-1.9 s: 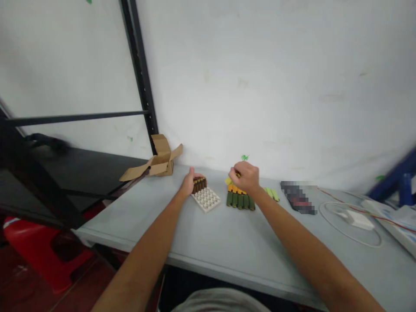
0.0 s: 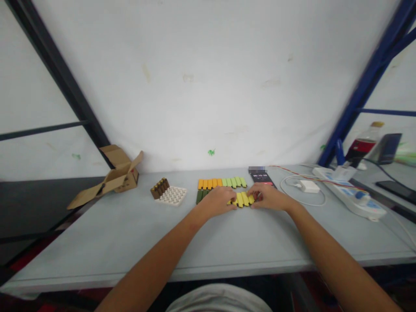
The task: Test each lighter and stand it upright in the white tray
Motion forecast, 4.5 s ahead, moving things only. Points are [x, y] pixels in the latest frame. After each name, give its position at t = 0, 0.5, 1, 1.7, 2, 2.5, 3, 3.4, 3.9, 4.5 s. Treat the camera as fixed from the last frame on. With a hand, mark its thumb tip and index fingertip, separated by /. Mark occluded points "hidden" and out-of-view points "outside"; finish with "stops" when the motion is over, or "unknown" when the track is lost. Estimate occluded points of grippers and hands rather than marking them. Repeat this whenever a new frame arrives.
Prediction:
white plastic tray: [172, 196] [172, 196] [172, 196] [172, 196] [164, 197] [163, 196] [171, 205] [167, 202] stops
left hand: [236, 208]/[234, 203] [241, 207]/[236, 200] [228, 205]/[226, 200] [170, 180]/[162, 185] [169, 182]/[162, 184] [165, 178]/[157, 181] [183, 193]/[172, 198] [222, 233]/[214, 232] [218, 239]/[212, 227] [202, 243]/[202, 230]
right hand: [253, 207]/[248, 196] [246, 203]/[245, 192] [249, 203]/[247, 193] [218, 199]/[215, 198] [162, 220]/[165, 202] [167, 211]/[166, 203] [189, 213]/[186, 207] [227, 233]/[218, 215] [227, 232]/[219, 219] [220, 238]/[214, 217]

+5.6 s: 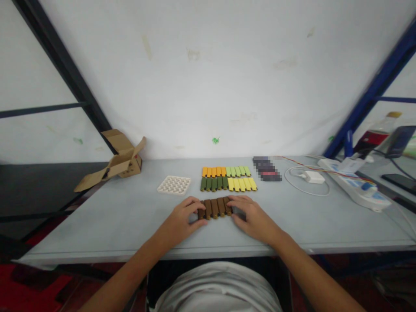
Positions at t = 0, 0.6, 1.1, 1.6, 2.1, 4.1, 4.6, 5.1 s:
white plastic tray: [174, 185] [174, 185] [174, 185] [181, 178] [170, 179] stops
brown lighter: [228, 206] [227, 201] [227, 201] [227, 203] [233, 208] hidden [225, 174] [209, 169]
left hand: [205, 220]/[206, 211] [207, 210]/[206, 206] [182, 199]/[189, 184] [184, 191]/[189, 173] [176, 169]/[177, 168] [170, 160]/[172, 168] [172, 158]/[175, 161] [212, 169]/[213, 167]
right hand: [236, 216]/[225, 204] [233, 210]/[224, 203] [259, 192]/[252, 186] [236, 204]/[220, 205] [236, 210]/[232, 210] unknown

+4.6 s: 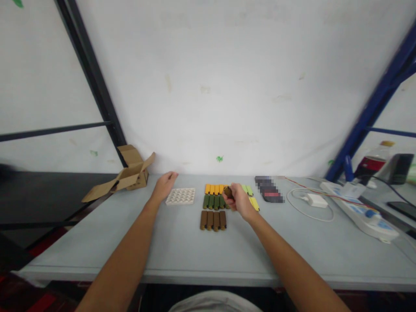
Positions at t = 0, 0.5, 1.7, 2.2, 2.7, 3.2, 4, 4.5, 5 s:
brown lighter: [228, 192] [213, 187] [193, 185] stops
brown lighter: [223, 220] [223, 220] [223, 220] [224, 222] [227, 219] [238, 184] [239, 188] [231, 188] [224, 188]
left hand: [179, 174]/[181, 177] [217, 188]/[218, 186] [197, 190]/[192, 190] [196, 190]/[195, 188] [196, 189]/[195, 189] [196, 189]/[197, 188] [196, 189]/[196, 184] [195, 189]/[197, 184] [190, 184]/[192, 175]
right hand: [230, 181]/[225, 196] [223, 183]/[224, 180] [231, 222]/[219, 222] [231, 227]/[221, 221] [228, 225]/[227, 223] [236, 176]/[232, 185] [236, 179]/[240, 191] unknown

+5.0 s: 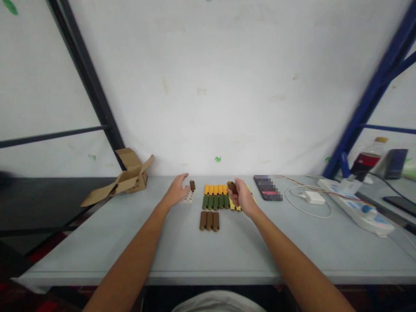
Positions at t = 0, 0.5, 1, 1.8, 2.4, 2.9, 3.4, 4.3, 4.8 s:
brown lighter: [222, 188] [214, 188] [191, 186] [186, 183] [186, 183] [186, 183] [188, 187] [194, 184] [195, 188]
brown lighter: [216, 222] [216, 222] [216, 222] [216, 223] [217, 223] [219, 228] [218, 192] [241, 183] [238, 184]
left hand: [189, 185]/[190, 176] [220, 189]/[221, 188] [196, 186]/[192, 184] [194, 184]/[188, 183] [192, 184]/[188, 184] [190, 185]/[187, 184] [189, 185]/[186, 184] [196, 189]/[192, 182] [184, 176]/[184, 175]

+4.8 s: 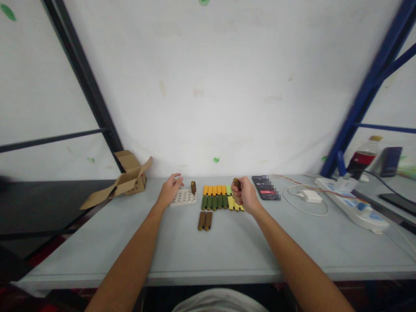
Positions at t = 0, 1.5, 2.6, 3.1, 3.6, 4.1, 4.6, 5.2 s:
brown lighter: [237, 185] [191, 182] [193, 189] stops
brown lighter: [208, 221] [208, 221] [209, 222] [212, 225] [221, 188] [230, 192] [221, 191] [211, 191]
left hand: [183, 178]/[183, 176] [196, 182]/[194, 183] [196, 195]/[193, 195] [186, 184]/[186, 190] [186, 181]/[186, 188] [187, 183]/[186, 191] [187, 181]/[186, 188] [212, 191]/[210, 194]
right hand: [237, 179]/[238, 189] [210, 205]/[213, 188] [218, 222]/[208, 220] [215, 229]/[210, 226] [220, 189]/[219, 193] [228, 185]/[231, 197] unknown

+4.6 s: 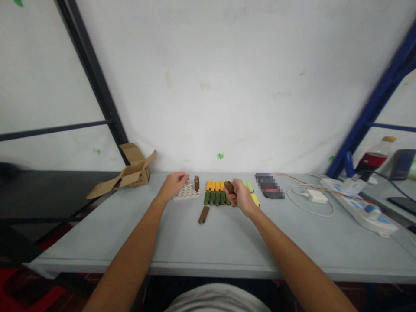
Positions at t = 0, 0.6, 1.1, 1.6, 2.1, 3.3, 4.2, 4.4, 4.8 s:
brown lighter: [224, 187] [214, 186] [195, 183] [196, 185] stops
brown lighter: [204, 215] [204, 215] [204, 215] [205, 217] [203, 213] [225, 193] [195, 186] [196, 190] [196, 190]
left hand: [190, 176]/[189, 182] [215, 186]/[213, 189] [199, 188]/[193, 191] [201, 191]/[195, 193] [186, 176]/[184, 184] [189, 174]/[190, 182] [200, 188]/[196, 190] [200, 192]/[195, 193] [199, 192]/[192, 195]

